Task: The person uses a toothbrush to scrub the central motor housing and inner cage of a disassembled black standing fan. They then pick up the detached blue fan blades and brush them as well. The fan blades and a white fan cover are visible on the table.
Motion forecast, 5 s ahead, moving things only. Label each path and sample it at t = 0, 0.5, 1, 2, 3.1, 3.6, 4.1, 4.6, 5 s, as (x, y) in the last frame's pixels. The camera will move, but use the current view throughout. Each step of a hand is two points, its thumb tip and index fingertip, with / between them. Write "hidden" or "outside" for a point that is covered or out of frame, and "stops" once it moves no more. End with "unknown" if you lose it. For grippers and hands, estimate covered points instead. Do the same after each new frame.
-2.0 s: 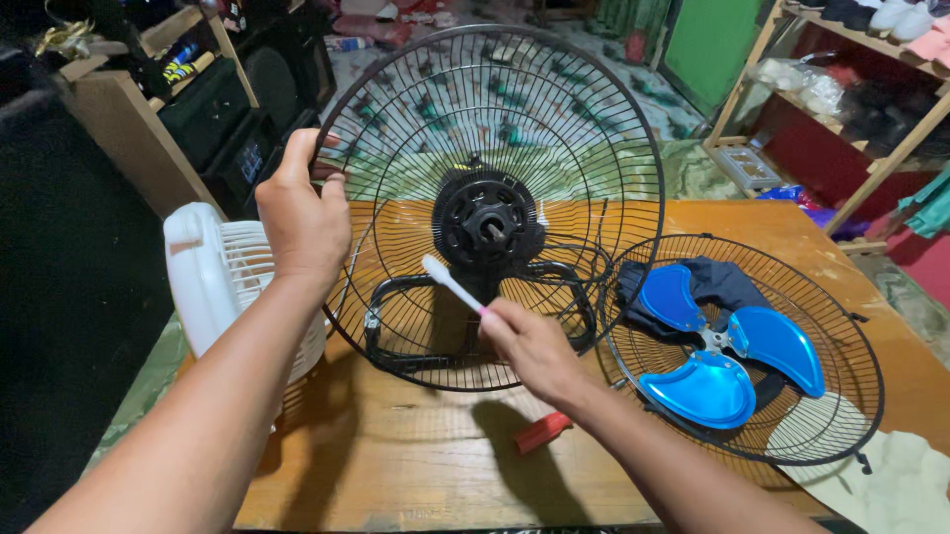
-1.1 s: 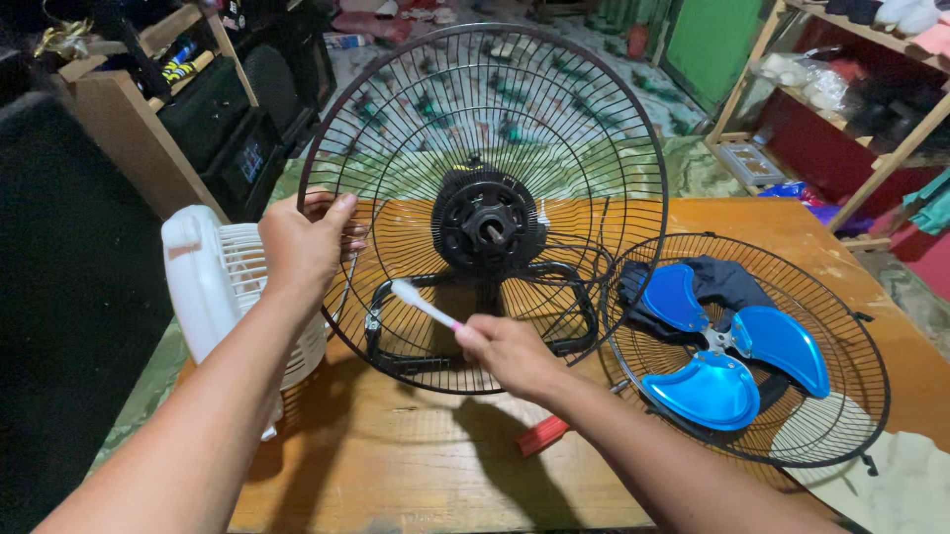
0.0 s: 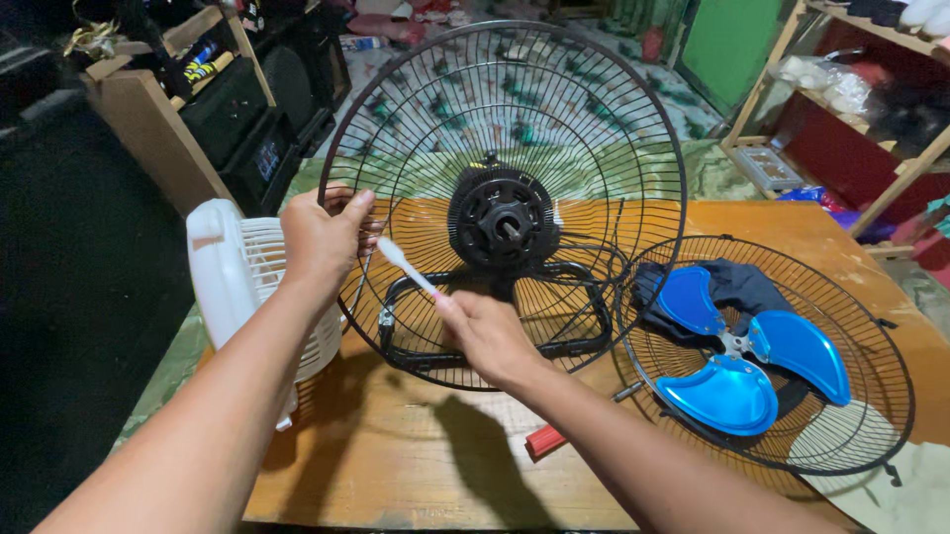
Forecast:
pink and white toothbrush: (426, 285) (485, 274) (489, 279) (508, 281) (451, 251) (444, 242) (467, 243) (607, 145) (577, 188)
left hand: (370, 191)/(368, 199) (368, 189)/(369, 199) (368, 189)/(367, 198) (366, 188)/(365, 197) (366, 191)/(370, 200) (367, 191)/(370, 205) (368, 191)/(370, 201) (370, 188)/(309, 139) (492, 251)/(499, 175)
right hand: (441, 300)/(454, 332) (495, 289)/(499, 316) (498, 292)/(509, 322) (528, 295)/(539, 321) (468, 262)/(482, 284) (459, 258)/(470, 282) (481, 261)/(492, 284) (620, 171)/(618, 194) (592, 209)/(591, 248)

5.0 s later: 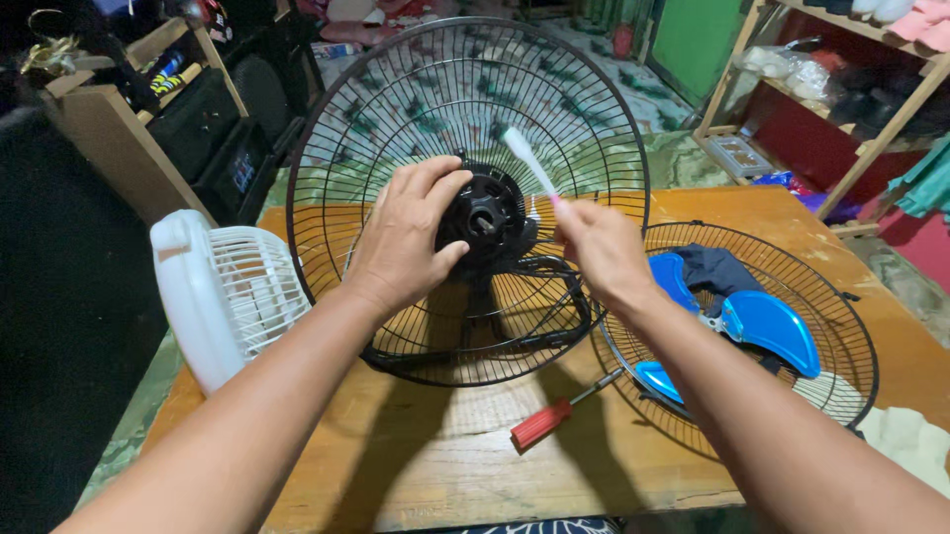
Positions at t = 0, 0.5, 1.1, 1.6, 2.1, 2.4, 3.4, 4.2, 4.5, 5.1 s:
pink and white toothbrush: (546, 184) (535, 222) (537, 225) (521, 241) (520, 241) (536, 219) (547, 256) (522, 261) (528, 249) (526, 258)
left hand: (463, 250)/(465, 174) (468, 248)/(474, 194) (471, 246)/(472, 198) stops
right hand: (562, 204)/(563, 243) (546, 244)/(550, 285) (547, 250)/(551, 296) (531, 261)/(537, 302) (528, 259)/(533, 297) (543, 240)/(554, 278) (554, 275)/(562, 314) (530, 282)/(544, 315) (534, 269)/(546, 300) (534, 275)/(547, 312)

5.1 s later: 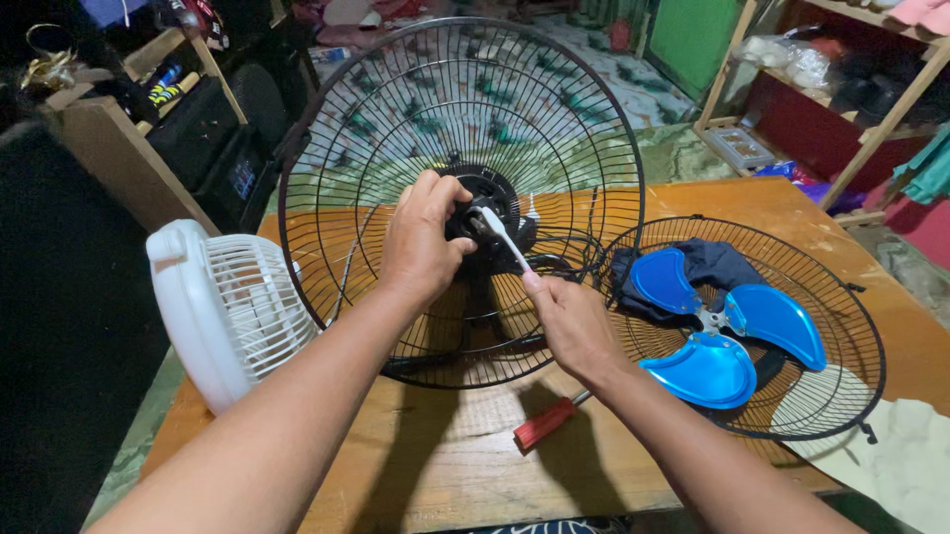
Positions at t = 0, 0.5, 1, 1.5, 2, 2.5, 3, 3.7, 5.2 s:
pink and white toothbrush: (520, 258) (523, 253) (523, 252) (526, 260) (531, 264) (514, 275) (496, 264) (456, 326) (388, 262)
left hand: (474, 250)/(462, 203) (474, 250)/(462, 203) (475, 250)/(463, 205) (474, 246)/(462, 204) (471, 246)/(460, 204) (463, 245)/(461, 201) (428, 218)/(466, 197) (426, 216)/(462, 196) (307, 171)/(283, 157)
right hand: (527, 274)/(543, 311) (532, 271)/(543, 320) (531, 270)/(545, 320) (532, 277)/(547, 330) (536, 281)/(556, 332) (523, 291)/(541, 338) (506, 277)/(527, 306) (464, 327)/(496, 352) (401, 273)/(417, 281)

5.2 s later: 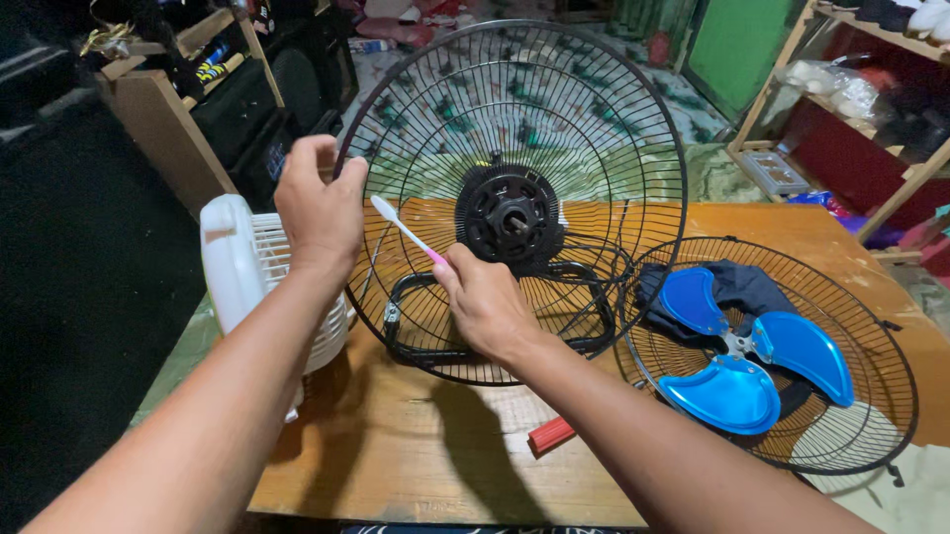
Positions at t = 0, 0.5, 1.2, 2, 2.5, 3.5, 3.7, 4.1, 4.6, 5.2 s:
pink and white toothbrush: (426, 249) (489, 254) (500, 264) (504, 265) (460, 246) (497, 254) (447, 190) (493, 242) (541, 154) (575, 188)
left hand: (358, 154)/(335, 138) (354, 170)/(368, 173) (350, 170)/(368, 176) (356, 174)/(371, 178) (359, 179)/(373, 182) (357, 178)/(371, 181) (360, 178)/(374, 181) (358, 180)/(371, 180) (368, 178)/(370, 171) (492, 250)/(499, 179)
right hand: (438, 262)/(451, 271) (491, 279)/(502, 298) (513, 284)/(519, 296) (518, 288)/(522, 303) (481, 263)/(491, 272) (513, 282)/(518, 301) (470, 217)/(476, 239) (506, 274)/(502, 298) (555, 173)/(562, 211) (585, 218)/(581, 256)

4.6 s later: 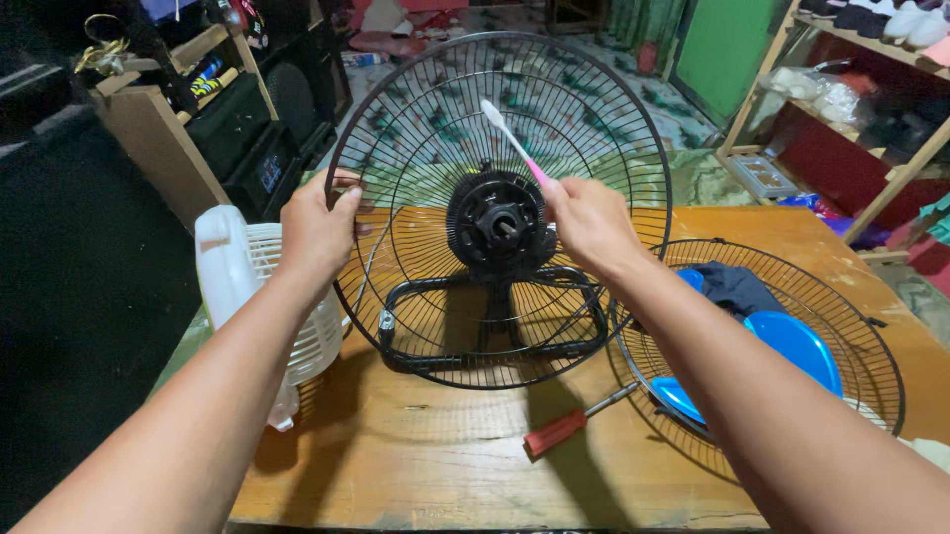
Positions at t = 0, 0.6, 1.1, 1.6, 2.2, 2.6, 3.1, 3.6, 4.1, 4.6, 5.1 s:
pink and white toothbrush: (528, 160) (563, 193) (587, 224) (586, 247) (550, 277) (583, 262) (590, 259) (590, 281) (575, 292) stops
left hand: (359, 189)/(361, 181) (483, 255)/(488, 186) (487, 254)/(503, 198) (483, 252)/(503, 201) (482, 251)/(499, 204) stops
right hand: (543, 178)/(551, 215) (574, 222)/(572, 259) (594, 246)/(583, 286) (587, 264)/(578, 308) (552, 300)/(551, 345) (580, 279)/(574, 323) (590, 271)/(576, 316) (589, 289)/(572, 334) (576, 305)/(558, 350) (578, 307)/(556, 349) (577, 299)/(557, 338)

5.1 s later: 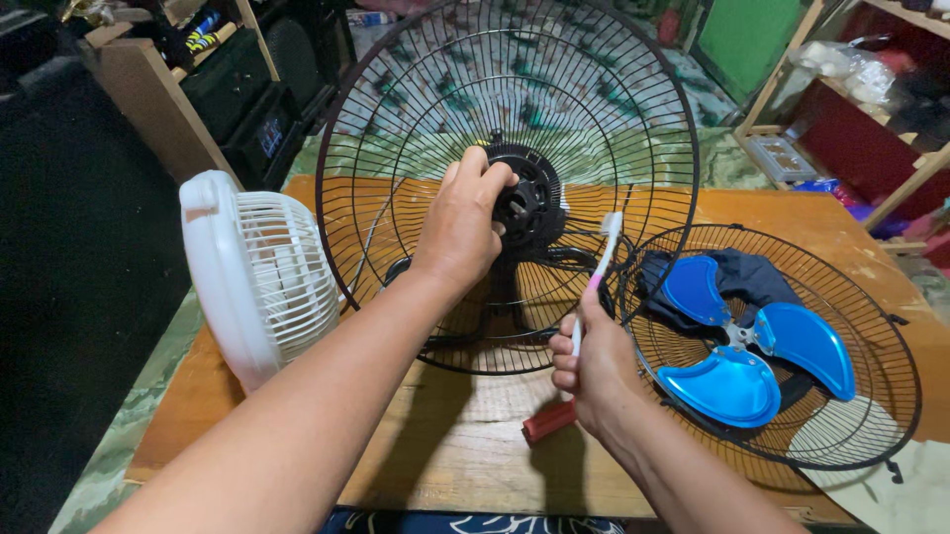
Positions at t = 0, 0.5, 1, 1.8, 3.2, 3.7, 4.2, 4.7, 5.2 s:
pink and white toothbrush: (597, 276) (596, 288) (563, 298) (564, 300) (598, 199) (603, 163) (571, 165) (613, 127) (633, 139)
left hand: (491, 227)/(510, 183) (491, 227)/(509, 184) (494, 224)/(510, 182) (500, 228)/(512, 180) (508, 233)/(509, 181) stops
right hand: (593, 285)/(570, 325) (592, 299)/(566, 339) (561, 312)/(545, 359) (561, 324)/(560, 368) (605, 231)/(610, 258) (617, 194)/(626, 222) (587, 185)/(606, 204) (623, 152)/(630, 169) (637, 164)/(629, 200)

